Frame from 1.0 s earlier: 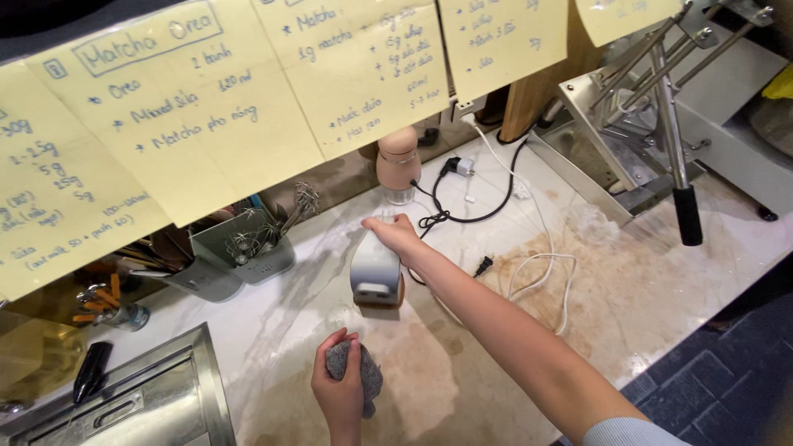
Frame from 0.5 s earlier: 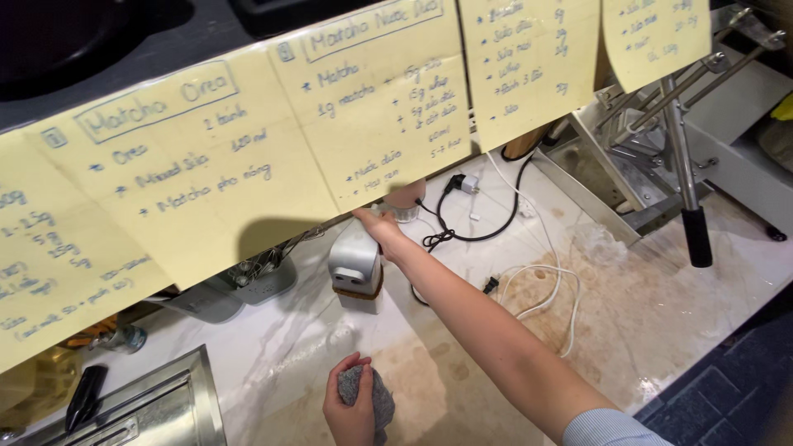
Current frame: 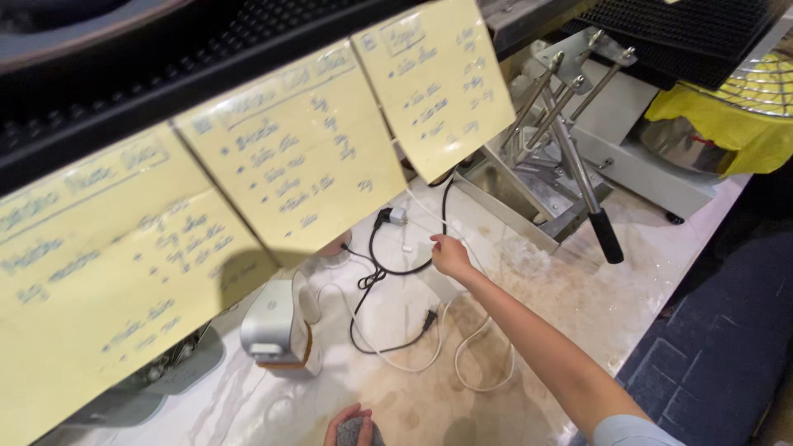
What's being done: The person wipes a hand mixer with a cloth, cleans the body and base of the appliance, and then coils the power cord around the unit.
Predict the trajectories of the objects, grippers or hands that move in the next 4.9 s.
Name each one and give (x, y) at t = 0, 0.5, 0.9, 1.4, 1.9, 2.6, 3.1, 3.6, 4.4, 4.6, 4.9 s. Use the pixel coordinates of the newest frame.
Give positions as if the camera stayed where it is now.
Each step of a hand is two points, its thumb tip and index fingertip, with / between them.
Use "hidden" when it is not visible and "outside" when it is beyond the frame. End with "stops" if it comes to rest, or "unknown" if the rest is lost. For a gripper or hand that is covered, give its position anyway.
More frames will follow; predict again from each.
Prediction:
grey cleaning cloth: (356, 434) (395, 419) (427, 407) (426, 329) (425, 267) (450, 227) (445, 268) (438, 262) (440, 241) (443, 275) (434, 287)
small white paper scrap: (436, 249) (449, 265) (459, 279) (505, 260) (529, 293) (505, 313) (508, 298) (507, 298) (508, 287) stops
right hand: (430, 249)/(430, 237) (458, 255)/(457, 245) (460, 281)/(458, 278) (503, 266)/(501, 260) (524, 302)/(521, 296) (510, 321)/(510, 311) (510, 313)/(511, 302) (509, 314)/(510, 302) (511, 303)/(511, 292) stops

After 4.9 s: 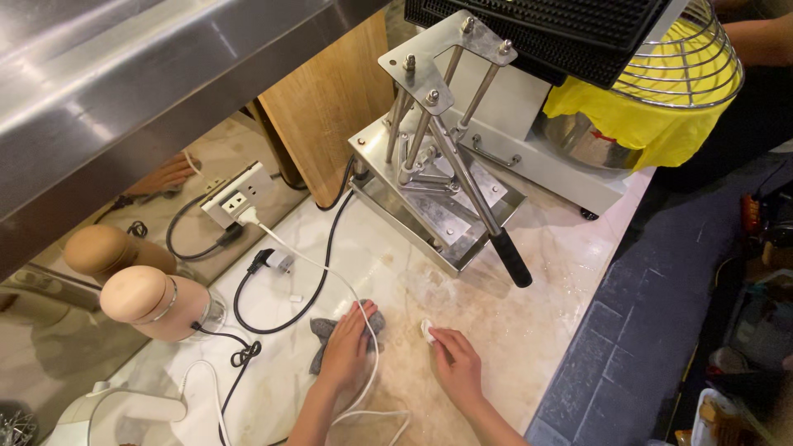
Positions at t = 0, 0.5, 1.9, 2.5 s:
grey cleaning cloth: (343, 337) (356, 304) outside outside
small white paper scrap: (428, 331) (420, 328) (382, 294) (382, 294)
left hand: (365, 333)/(373, 307) (373, 299)/(384, 277) outside/(493, 435) (678, 431)/(679, 406)
right hand: (437, 343)/(432, 330) (431, 336)/(429, 326) outside outside

